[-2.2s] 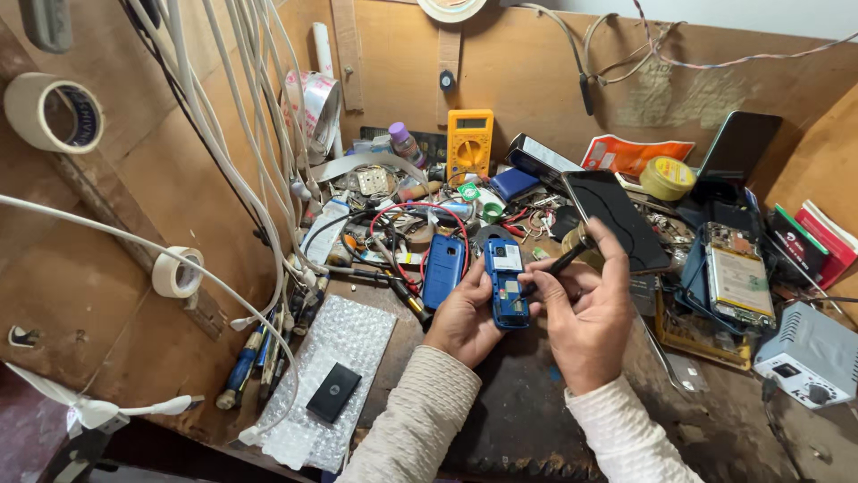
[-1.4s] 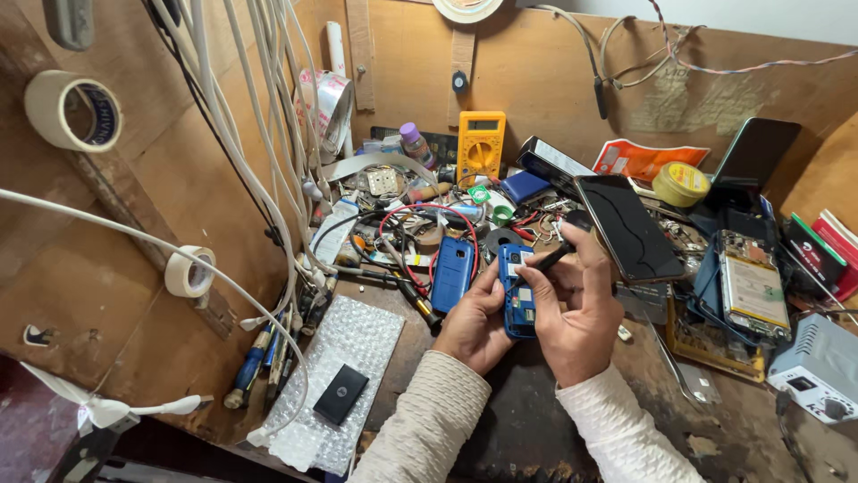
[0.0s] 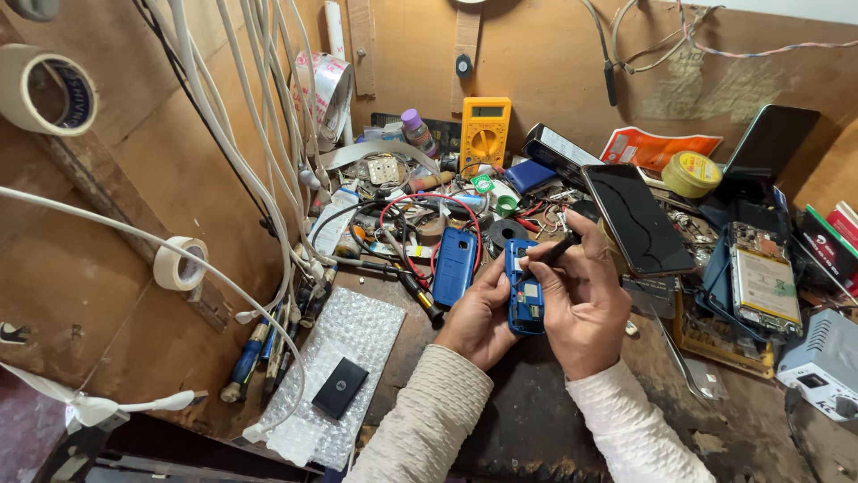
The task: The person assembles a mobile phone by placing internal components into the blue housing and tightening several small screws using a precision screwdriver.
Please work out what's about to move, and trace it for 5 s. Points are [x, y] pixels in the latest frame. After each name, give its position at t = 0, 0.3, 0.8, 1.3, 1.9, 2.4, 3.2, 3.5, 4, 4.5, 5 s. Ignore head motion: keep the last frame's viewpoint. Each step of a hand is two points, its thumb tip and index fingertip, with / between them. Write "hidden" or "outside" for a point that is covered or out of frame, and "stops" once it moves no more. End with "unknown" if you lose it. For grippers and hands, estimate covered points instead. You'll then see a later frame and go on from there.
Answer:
open blue phone body: [526, 287] [523, 286] [526, 285] [522, 287] [525, 294] [539, 301] [522, 310] stops
black precision screwdriver: [554, 251] [545, 254] [563, 251] [547, 254] [555, 256] [604, 259] [539, 274] [546, 268] stops
left hand: [507, 268]/[527, 243] [505, 271]/[524, 244] [508, 269]/[530, 243] [506, 270]/[525, 242] [512, 276]/[533, 253] [527, 306]/[529, 285] [522, 305]/[519, 286] stops
right hand: [532, 263]/[571, 213] [522, 266]/[561, 221] [540, 257]/[576, 226] [528, 263]/[557, 222] [536, 269]/[574, 218] [580, 265]/[638, 212] [525, 279]/[551, 242] [530, 277]/[561, 233] [526, 264]/[551, 222] stops

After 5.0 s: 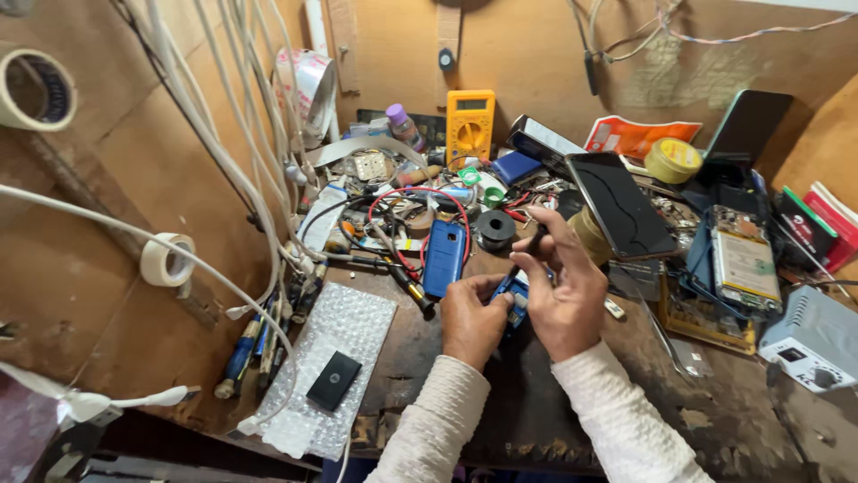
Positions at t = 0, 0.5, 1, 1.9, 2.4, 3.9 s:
black precision screwdriver: [527, 252] [531, 252] [529, 241] [527, 247] [532, 245] [553, 245]
right hand: [514, 253]/[534, 205] [527, 257]/[545, 208] [509, 259]/[535, 203] [527, 242]/[532, 202] [517, 244]/[537, 203] [545, 248]/[586, 198]

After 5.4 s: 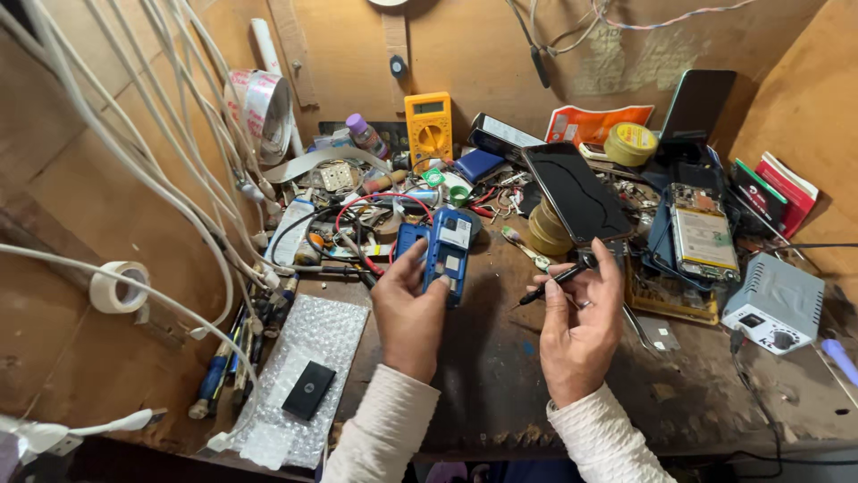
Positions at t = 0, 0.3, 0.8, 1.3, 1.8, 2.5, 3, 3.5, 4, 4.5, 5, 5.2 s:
open blue phone body: [448, 255] [431, 267] [463, 267] [470, 275] stops
black precision screwdriver: [556, 280] [501, 271] [521, 257] [545, 259] [527, 256] [521, 254] [504, 250] [509, 248] [512, 249] [512, 249] [511, 247] [509, 242]
left hand: [447, 278]/[425, 238] [440, 283]/[428, 259] [469, 284]/[465, 264] [477, 288]/[473, 268] [480, 290]/[475, 270] stops
right hand: [550, 281]/[595, 239] [484, 270]/[504, 258] [506, 263]/[523, 259] [535, 255]/[536, 259] [527, 255]/[549, 226] [518, 250]/[545, 222] [486, 256]/[510, 217] [500, 261]/[519, 216] [497, 257]/[523, 211] [503, 252]/[519, 216] [505, 254]/[521, 209] [493, 245]/[513, 208]

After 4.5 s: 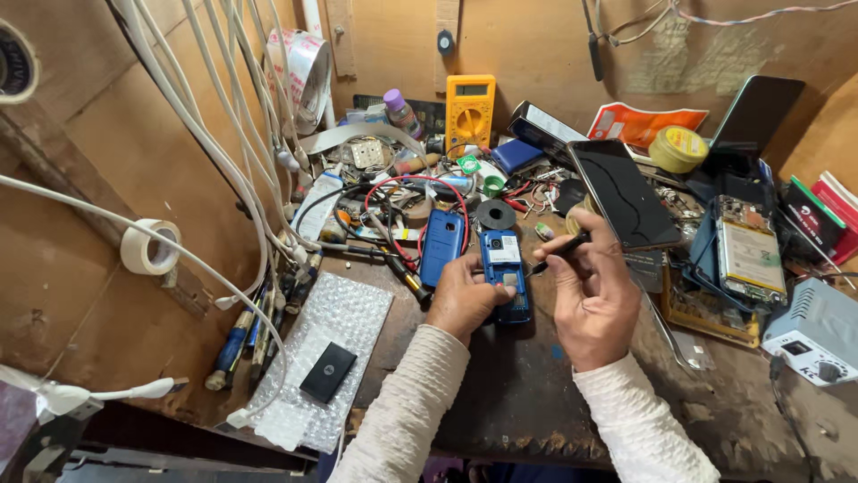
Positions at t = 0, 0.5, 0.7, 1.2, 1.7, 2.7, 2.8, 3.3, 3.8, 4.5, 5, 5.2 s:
open blue phone body: [505, 275] [506, 278] [504, 277] [504, 277] [505, 278] [503, 276] [503, 274] [502, 276] [506, 253] [505, 234] [494, 276] [498, 280]
black precision screwdriver: [559, 252] [559, 250] [556, 245] [553, 246] [551, 245] [549, 239] [548, 235] [561, 240] [600, 279] [608, 281] [603, 278] [596, 280]
left hand: [510, 292]/[507, 264] [511, 294]/[506, 266] [510, 293]/[507, 267] [510, 293]/[506, 266] [510, 293]/[505, 267] [509, 293]/[507, 266] [507, 293]/[506, 266] [507, 293]/[504, 267] [502, 276]/[501, 251] [499, 257]/[499, 233] [501, 278]/[498, 267] [505, 282]/[505, 270]
right hand: [549, 254]/[571, 218] [551, 257]/[575, 211] [538, 246]/[566, 208] [546, 241]/[563, 207] [555, 246]/[566, 205] [553, 232]/[561, 192] [531, 239]/[556, 195] [563, 240]/[589, 188] [599, 280]/[643, 240] [604, 281]/[649, 246] [601, 281]/[640, 255] [592, 278]/[627, 248]

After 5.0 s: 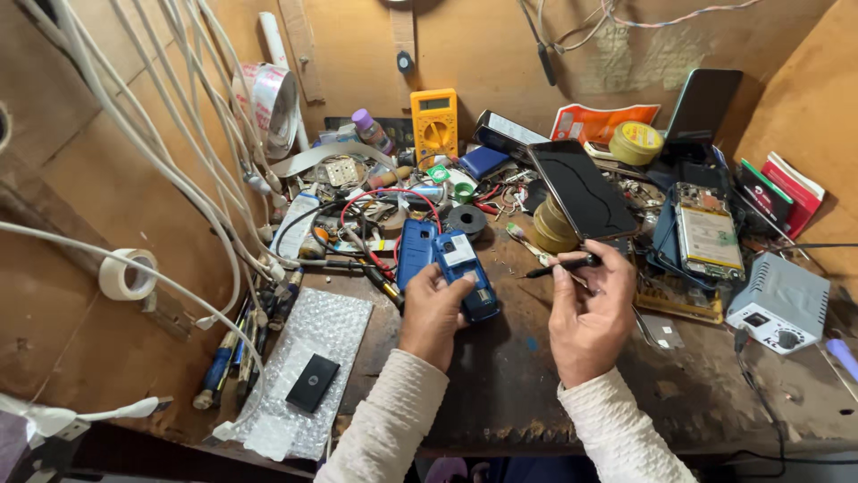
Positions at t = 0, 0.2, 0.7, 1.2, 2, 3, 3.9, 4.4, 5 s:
open blue phone body: [465, 275] [470, 278] [474, 275] stops
black precision screwdriver: [560, 266] [554, 268] [534, 273] [508, 283] [501, 275] [494, 278] [490, 278] [489, 266] [501, 308]
left hand: [471, 275]/[468, 266] [476, 279]/[476, 268] [474, 273]/[478, 262] [476, 274]/[479, 263] stops
right hand: [559, 269]/[590, 242] [551, 267]/[578, 236] [520, 284]/[564, 230] [493, 295]/[525, 242] [485, 296]/[505, 245] [496, 281]/[498, 235] [486, 270]/[488, 234] [483, 282]/[494, 229] [478, 316]/[490, 306]

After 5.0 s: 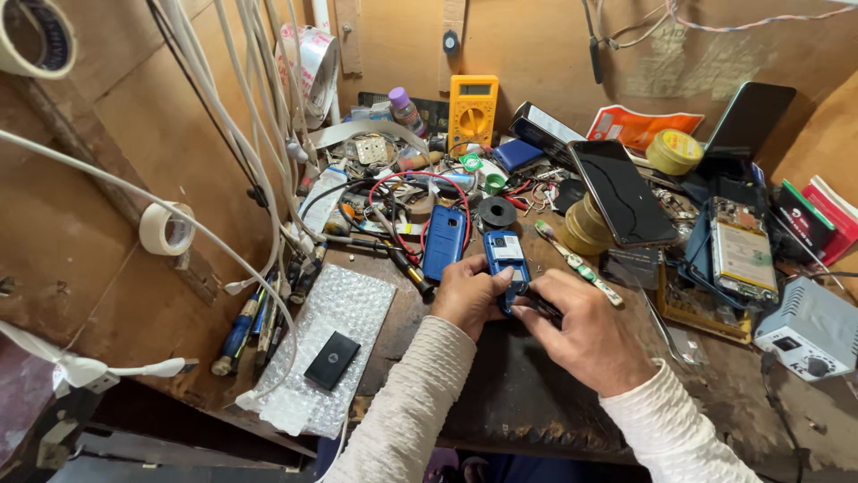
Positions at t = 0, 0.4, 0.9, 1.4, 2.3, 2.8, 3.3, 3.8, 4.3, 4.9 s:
open blue phone body: [509, 272] [508, 270] [506, 269] [507, 273] [505, 268] [506, 268] [506, 268] [506, 268] [504, 262] [497, 242]
black precision screwdriver: [542, 305] [513, 303] [513, 292] [561, 256] [585, 271] [580, 278] [579, 278] [572, 276] [564, 263] [570, 257]
left hand: [512, 269]/[516, 262] [509, 269]/[512, 263] [508, 269]/[509, 263] [507, 269]/[509, 264] [515, 289]/[508, 253] [515, 290]/[509, 252] [516, 289]/[510, 251] [515, 288]/[508, 256] [513, 282]/[509, 256] [502, 262]/[499, 236]
right hand: [517, 311]/[530, 302] [512, 314]/[519, 300] [515, 308]/[526, 297] [546, 256]/[553, 258] [587, 265]/[609, 244] [575, 274]/[609, 239] [570, 274]/[606, 240] [559, 271]/[596, 237] [547, 271]/[580, 221] [556, 258]/[597, 215]

